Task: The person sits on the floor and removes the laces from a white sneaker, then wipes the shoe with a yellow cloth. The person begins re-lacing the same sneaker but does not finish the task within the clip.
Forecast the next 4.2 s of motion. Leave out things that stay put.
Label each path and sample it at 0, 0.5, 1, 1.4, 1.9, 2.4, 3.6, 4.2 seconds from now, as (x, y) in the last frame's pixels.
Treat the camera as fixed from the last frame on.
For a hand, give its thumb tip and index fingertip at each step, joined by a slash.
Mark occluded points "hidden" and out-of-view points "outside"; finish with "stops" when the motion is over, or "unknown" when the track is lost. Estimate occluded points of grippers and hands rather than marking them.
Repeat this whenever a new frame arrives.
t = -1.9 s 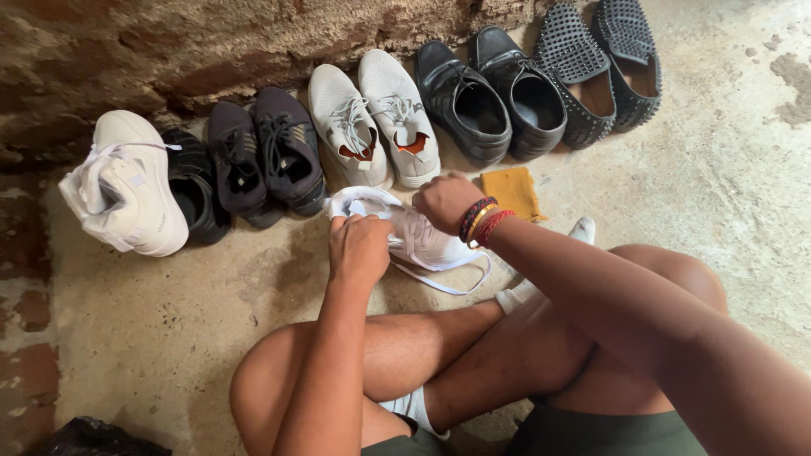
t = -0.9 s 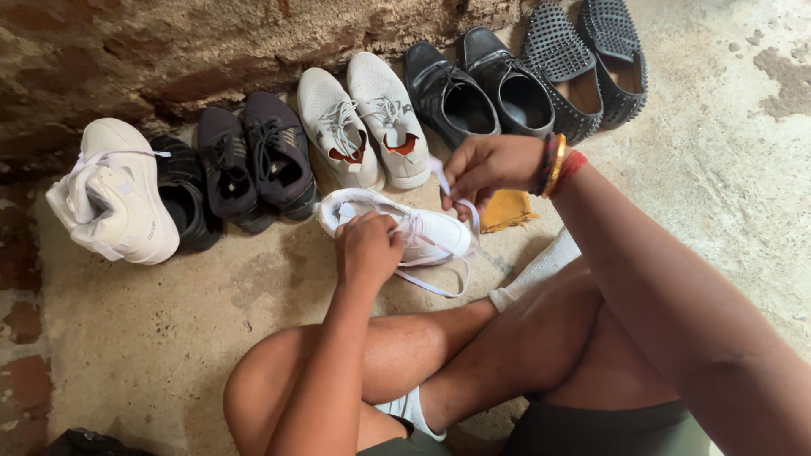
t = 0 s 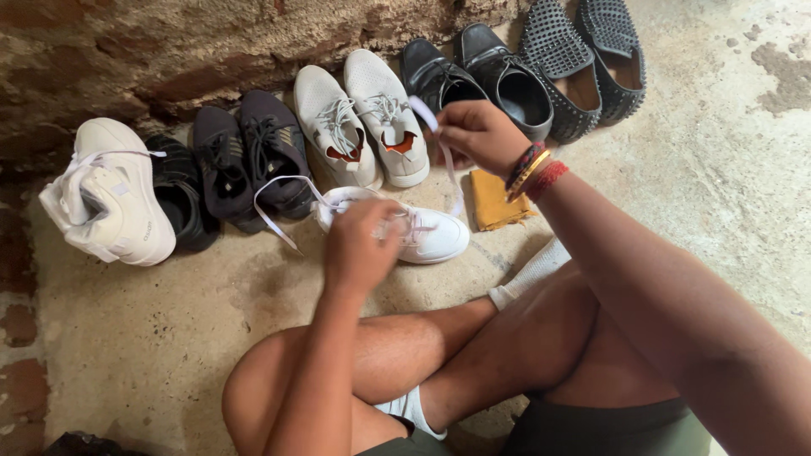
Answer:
white sneaker: (403, 229) (417, 230) (406, 229) (392, 235) (392, 234) (386, 227) (394, 234) (396, 231)
white shoelace: (412, 222) (394, 173) (389, 206) (376, 212) (378, 211) (380, 207) (391, 218) (406, 226)
left hand: (394, 226)/(390, 209) (418, 234)/(416, 224) (367, 196)/(362, 199) (376, 228)/(365, 215) (393, 246)/(386, 236) (390, 243)/(386, 236) (395, 245)/(383, 235) (396, 245)/(385, 234)
right hand: (439, 135)/(431, 142) (401, 168)/(392, 170) (421, 198)/(416, 195) (415, 244)/(404, 239) (419, 242)/(417, 231) (409, 246)/(405, 238) (427, 250)/(422, 224) (464, 224)/(464, 210)

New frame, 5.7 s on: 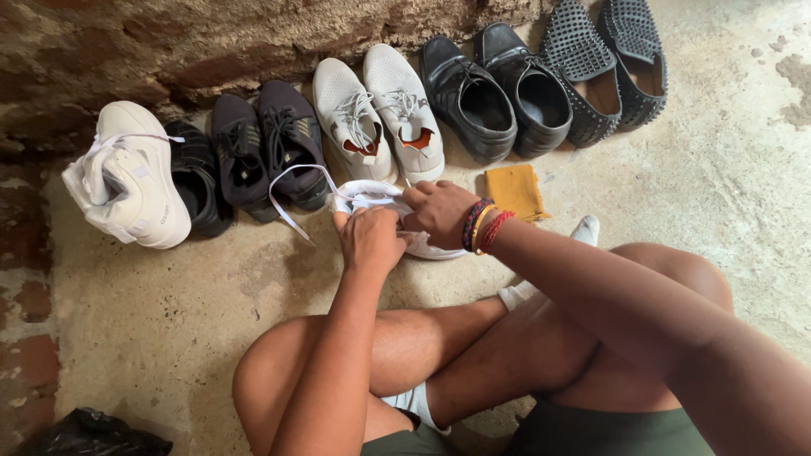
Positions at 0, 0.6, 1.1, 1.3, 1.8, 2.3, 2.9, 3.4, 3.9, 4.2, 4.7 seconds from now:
white shoelace: (387, 201) (426, 225) (431, 212) (426, 213) (421, 208) (416, 207) (420, 211) (426, 213) (429, 217) (438, 222) (431, 213)
right hand: (423, 236)/(406, 225) (493, 216)/(495, 204) (492, 129)/(495, 123) (437, 189)/(447, 185) (431, 205)/(438, 203) (424, 206)/(436, 197) (424, 208)/(439, 197) (443, 224)/(448, 222) (432, 214)/(440, 211) (457, 221)/(463, 222) (431, 208)/(438, 205)

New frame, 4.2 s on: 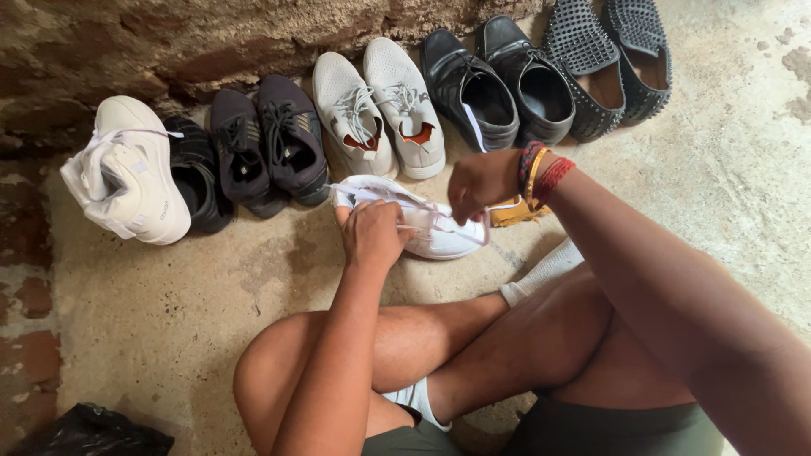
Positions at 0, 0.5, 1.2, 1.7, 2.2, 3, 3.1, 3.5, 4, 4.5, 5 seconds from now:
white shoelace: (441, 219) (433, 210) (453, 211) (493, 186) (475, 185) (424, 203) (402, 175) (368, 190) (385, 191) (392, 190) (395, 191)
left hand: (412, 233)/(400, 221) (401, 234)/(402, 222) (402, 233)/(401, 222) (401, 232)/(402, 224) (438, 239)/(435, 222) (378, 200)/(386, 196) (337, 186)/(344, 184) (304, 183)/(252, 162) (407, 243)/(402, 221) (409, 233)/(403, 219) (412, 232)/(404, 222)
right hand: (460, 218)/(465, 219) (434, 204)/(441, 201) (444, 197)/(436, 173) (500, 149)/(507, 149) (467, 165)/(464, 163) (472, 157)/(459, 168) (473, 128)/(458, 139) (460, 175)/(442, 181) (439, 227)/(429, 226) (445, 229)/(444, 224) (438, 230)/(435, 230)

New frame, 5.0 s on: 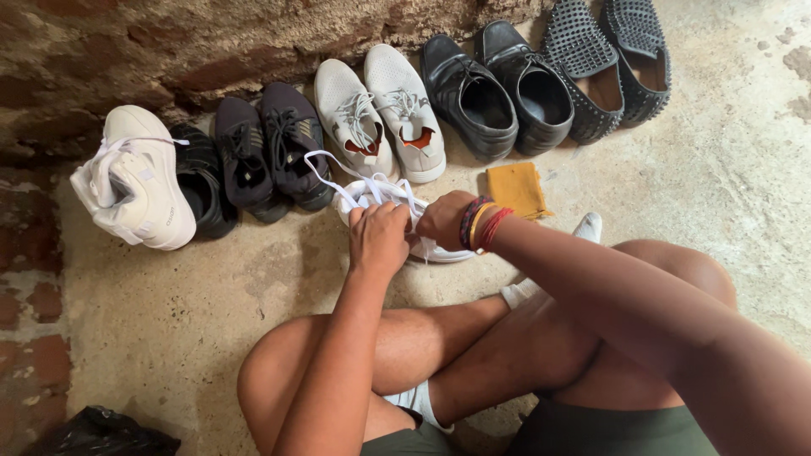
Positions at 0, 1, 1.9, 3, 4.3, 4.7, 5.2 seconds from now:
white shoelace: (395, 195) (409, 206) (403, 195) (414, 210) (428, 218) (419, 214) (452, 212)
right hand: (439, 234)/(435, 234) (468, 232)/(472, 215) (443, 242)/(446, 222) (471, 232)/(474, 214) (478, 230)/(482, 208) (437, 241)/(443, 234) (483, 207)/(491, 197)

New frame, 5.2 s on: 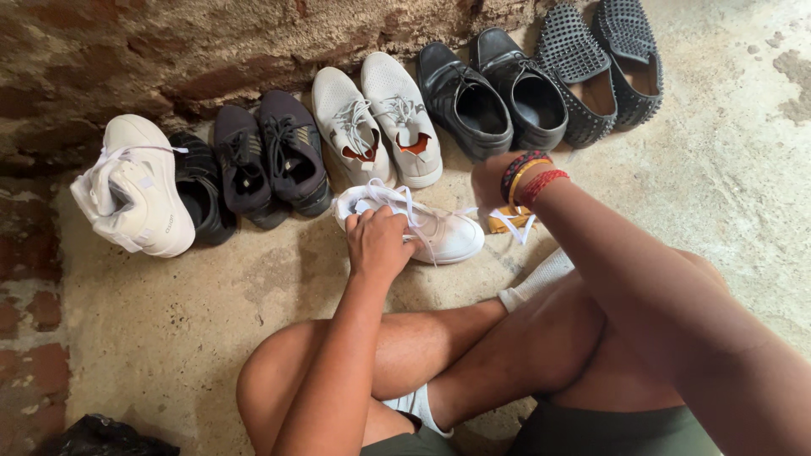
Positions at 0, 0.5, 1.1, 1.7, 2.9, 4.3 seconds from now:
white shoelace: (450, 217) (452, 224) (458, 213) (494, 193) (508, 169) (513, 181)
left hand: (420, 244)/(405, 232) (421, 244)/(406, 232) (421, 244)/(406, 233) (420, 245)/(405, 234) (420, 243)/(403, 233) (371, 211)/(356, 212)
right hand: (480, 211)/(488, 201) (445, 214)/(452, 203) (447, 210)/(433, 193) (491, 157)/(493, 146) (597, 48)/(584, 52) (441, 213)/(437, 201)

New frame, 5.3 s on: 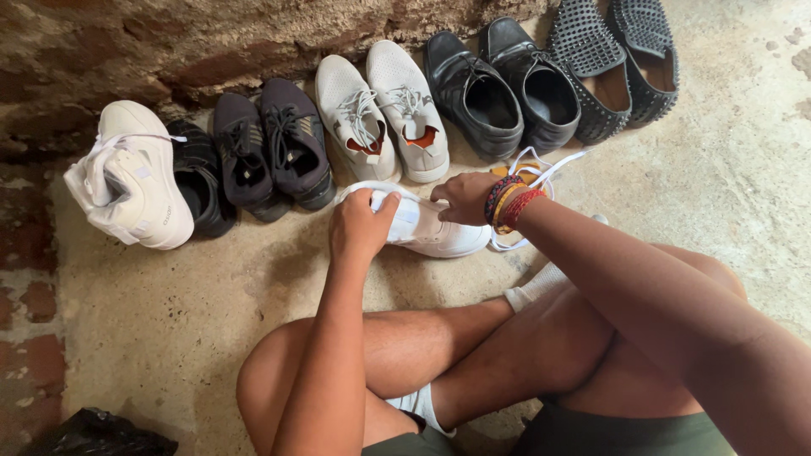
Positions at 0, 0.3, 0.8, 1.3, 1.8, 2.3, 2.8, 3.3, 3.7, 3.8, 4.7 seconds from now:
white shoelace: (523, 175) (523, 175) (523, 175) (523, 175) (523, 175) (523, 175) (523, 175) (540, 213) (557, 213) stops
yellow cloth: (520, 185) (520, 185) (520, 185) (520, 185) (520, 185) (520, 185) (521, 207) (532, 196) (719, 55) (767, 33) (480, 210)
left hand: (396, 194)/(379, 196) (403, 202)/(391, 190) (414, 215)/(414, 187) (412, 206)/(397, 182) (414, 215)/(397, 183) (417, 197)/(413, 194) (410, 196)/(403, 201) (407, 199)/(406, 199) (414, 203)/(414, 207) (413, 201)/(412, 205) (399, 196)/(410, 192)
right hand: (441, 217)/(436, 199) (432, 204)/(424, 185) (432, 220)/(417, 189) (430, 205)/(429, 193) (433, 197)/(429, 192) (448, 182)/(444, 173) (494, 171)/(507, 174) (536, 161)/(554, 155) (769, 23)/(721, 6) (792, 13)/(745, 8) (434, 185)/(434, 155)

